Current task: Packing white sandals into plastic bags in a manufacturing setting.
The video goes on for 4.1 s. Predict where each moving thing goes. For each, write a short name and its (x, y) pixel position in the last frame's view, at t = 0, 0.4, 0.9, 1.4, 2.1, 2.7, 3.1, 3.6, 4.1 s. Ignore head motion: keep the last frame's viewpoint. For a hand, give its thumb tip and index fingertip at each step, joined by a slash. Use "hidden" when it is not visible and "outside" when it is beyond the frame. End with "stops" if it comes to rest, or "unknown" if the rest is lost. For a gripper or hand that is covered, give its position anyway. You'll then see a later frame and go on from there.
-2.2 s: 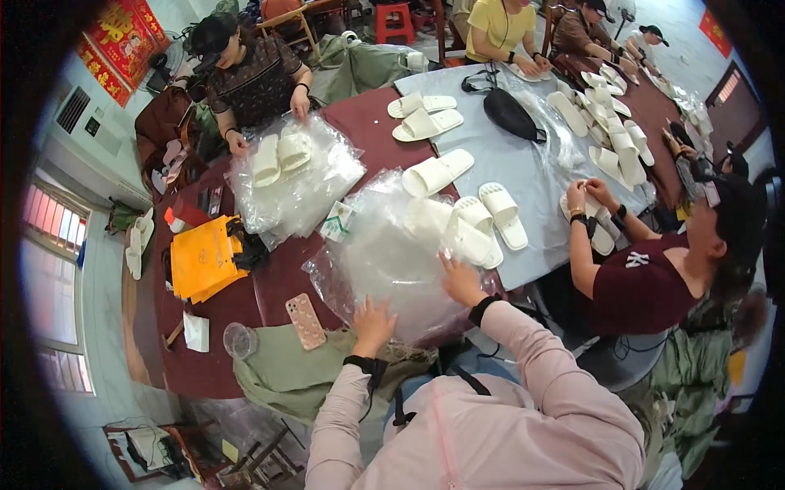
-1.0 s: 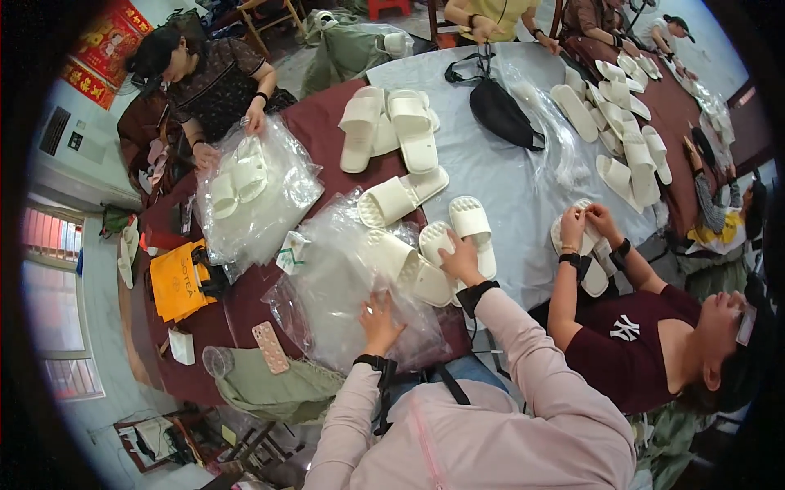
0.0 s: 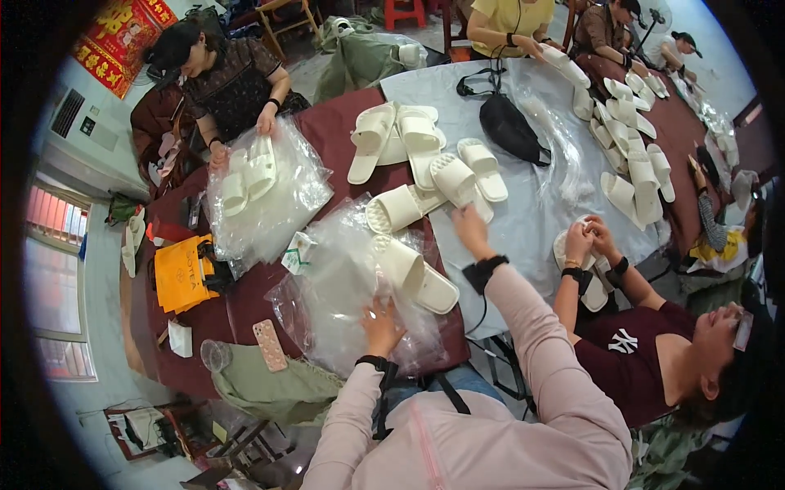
pair of white sandals: (408, 241) (412, 234) (426, 230) (435, 274) (417, 307) (420, 296) (402, 360) (415, 357) (398, 334)
left hand: (407, 329)/(395, 298) (405, 330)/(394, 299) (410, 330)/(401, 295) (415, 316)/(411, 285) (372, 360)/(377, 341) (369, 354)/(375, 335) (373, 343)/(377, 326) (379, 333)/(378, 311) (386, 335)/(385, 308)
right hand: (459, 215)/(466, 212) (416, 235)/(434, 219) (422, 228)/(425, 219) (463, 272)/(460, 264) (425, 303)/(426, 291) (434, 298)/(432, 292) (422, 340)/(413, 331) (431, 340)/(430, 333) (406, 346)/(409, 340)

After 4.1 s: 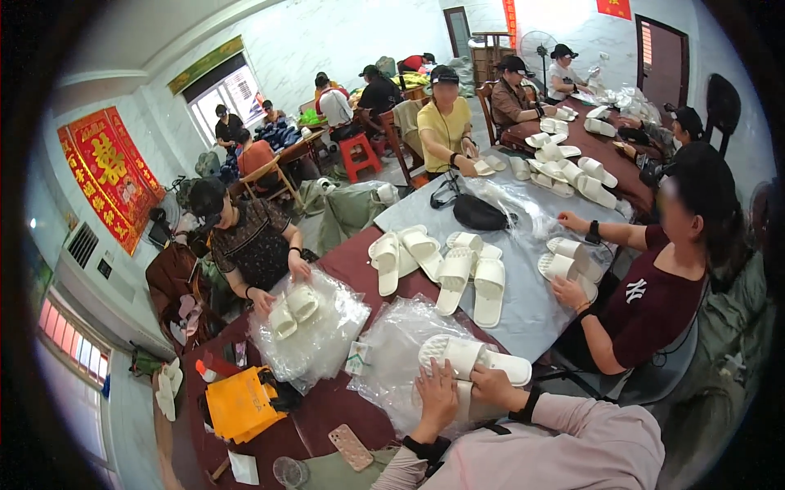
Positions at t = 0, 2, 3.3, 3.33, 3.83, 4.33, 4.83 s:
pair of white sandals: (464, 370) (433, 364) (435, 375) (442, 371) stops
clear plastic bag: (423, 364) (420, 371) (425, 380) (432, 376) (431, 374) (428, 377) (435, 376)
green woven sack: (343, 473) (353, 484) outside outside (382, 488) outside (379, 485)
left hand: (454, 383)/(446, 361) (391, 488)/(396, 481) outside outside outside outside (437, 463)/(422, 460)
right hand: (474, 386)/(475, 380) (444, 357)/(440, 363) (467, 387)/(461, 379) (472, 386)/(464, 379) (484, 368)/(486, 349) (470, 369)/(475, 352) (476, 356)/(478, 355)

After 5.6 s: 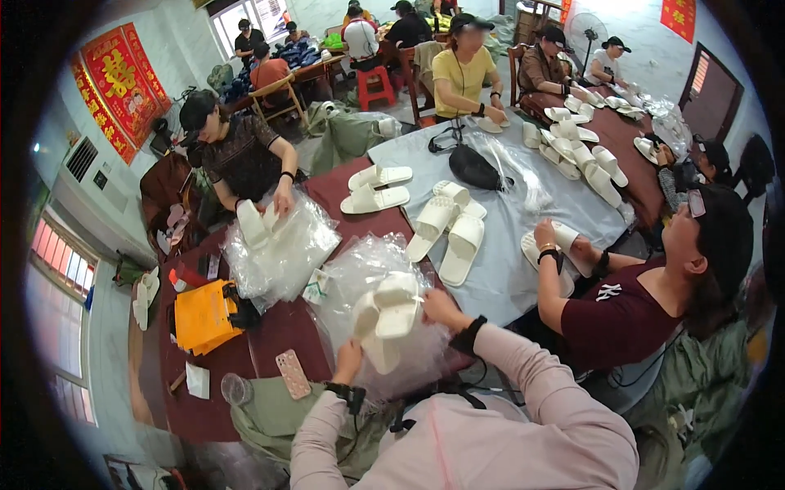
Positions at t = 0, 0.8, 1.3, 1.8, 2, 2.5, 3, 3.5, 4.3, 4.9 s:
pair of white sandals: (386, 317) (289, 433) (329, 457) (322, 439) (325, 438) hidden hidden hidden hidden hidden
clear plastic bag: (386, 321) (295, 443) (323, 457) (324, 443) (326, 441) hidden hidden hidden hidden hidden
green woven sack: (276, 419) (276, 419) (299, 420) (308, 415) (310, 415) (299, 419) (309, 433) (295, 426) (283, 383) (283, 383)
left hand: (357, 339)/(359, 347) (215, 462)/(233, 474) (302, 472)/(312, 474) (289, 452)/(299, 450) (294, 446)/(300, 447) (354, 442)/(352, 437) (321, 487)/(319, 482) (308, 436)/(308, 443) (416, 370)/(410, 344) (416, 371)/(410, 343)
right hand: (421, 298)/(422, 307) (329, 394)/(332, 397) (398, 439)/(393, 429) (401, 414)/(400, 405) (411, 426)/(413, 424) (381, 454)/(384, 452) (376, 458)/(374, 455) (404, 356)/(401, 345) (433, 265)/(437, 245) (440, 246)/(453, 236)

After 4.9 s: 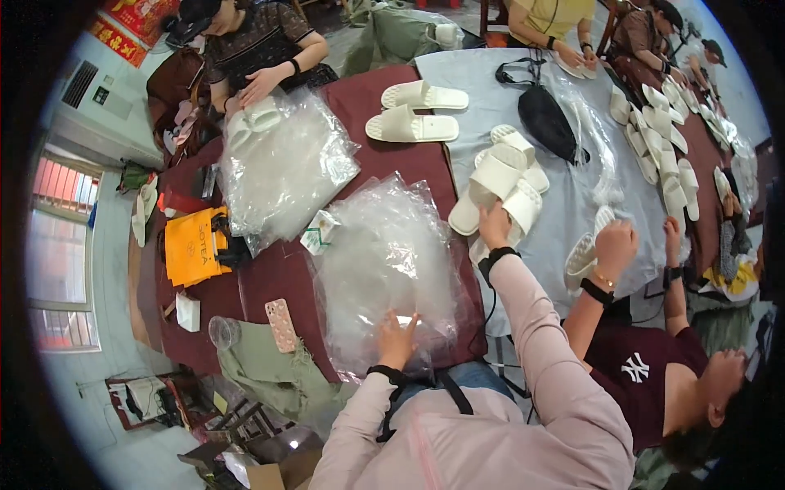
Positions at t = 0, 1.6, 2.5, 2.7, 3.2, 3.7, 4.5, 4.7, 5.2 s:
pair of white sandals: (500, 206) (455, 297) (431, 370) (430, 387) (429, 388) (430, 384) (459, 353) (444, 336) (422, 304)
clear plastic bag: (386, 276) (386, 276) (386, 276) (386, 276) (393, 282) (390, 287) (382, 298) (383, 310) (385, 313)
left hand: (415, 344)/(416, 314) (393, 344)/(401, 320) (402, 324)/(407, 302) (401, 335)/(411, 317) (401, 336)/(404, 325) (400, 326)/(402, 313) (427, 316)/(431, 298) (441, 329)/(448, 314) (430, 332)/(445, 313)
right hand: (481, 208)/(499, 199) (437, 318)/(444, 297) (441, 374)/(440, 361) (437, 393)/(436, 377) (434, 396)/(435, 376) (436, 391)/(438, 374) (445, 364)/(451, 355) (439, 355)/(440, 347) (419, 339)/(421, 326)

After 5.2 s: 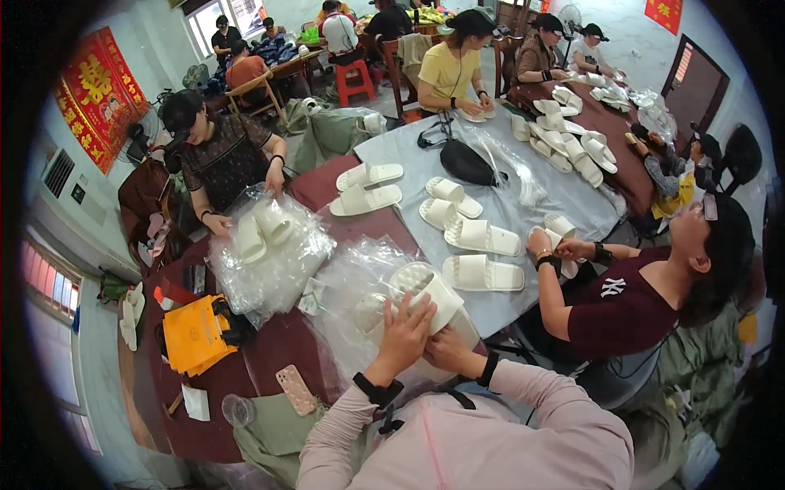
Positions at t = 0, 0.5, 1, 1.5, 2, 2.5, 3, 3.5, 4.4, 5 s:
pair of white sandals: (413, 311) (401, 299) (402, 300) (390, 309) (401, 319) (377, 286) (287, 456) (315, 488) hidden hidden
clear plastic bag: (386, 312) (384, 308) (389, 307) (395, 309) (391, 321) (383, 315) outside outside hidden hidden
green woven sack: (280, 435) (280, 435) (280, 435) (280, 435) (280, 435) (295, 454) (297, 460) (290, 448) (288, 437) (288, 437)
left hand: (427, 330)/(433, 308) (410, 344)/(418, 326) (383, 359)/(372, 332) (370, 328)/(368, 309) (422, 357)/(430, 342) (336, 435)/(318, 435) (356, 433)/(334, 432) (375, 468)/(370, 460) (330, 409)/(323, 406) (393, 341)/(382, 319)
right hand: (421, 350)/(420, 339) (410, 344)/(407, 329) (398, 319)/(408, 309) (399, 344)/(389, 327) (437, 329)/(420, 315) (444, 303)/(432, 297) (329, 451)/(311, 441) (318, 478)/(307, 472) (363, 349)/(359, 317) (408, 346)/(401, 348)

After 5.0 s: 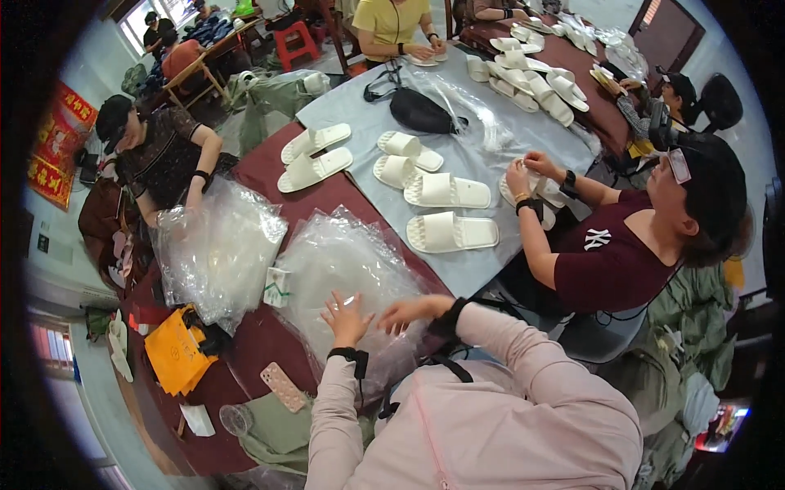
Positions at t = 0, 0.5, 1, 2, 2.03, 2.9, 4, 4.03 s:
pair of white sandals: (450, 212) (450, 216) (445, 226) (396, 277) (397, 277) (418, 359) (408, 286) (405, 283)
left hand: (369, 316)/(353, 294) (374, 341)/(373, 311) (383, 329)/(390, 302) (377, 357)/(376, 337) (377, 354)/(376, 336) (365, 326)/(370, 312) (418, 326)/(430, 304) (420, 327)/(433, 305)
right hand: (384, 324)/(378, 325) (442, 215)/(451, 202) (459, 224)/(453, 220) (406, 276)/(408, 267) (406, 272)/(407, 265) (430, 347)/(422, 345) (418, 309)/(418, 301) (416, 308)/(417, 300)

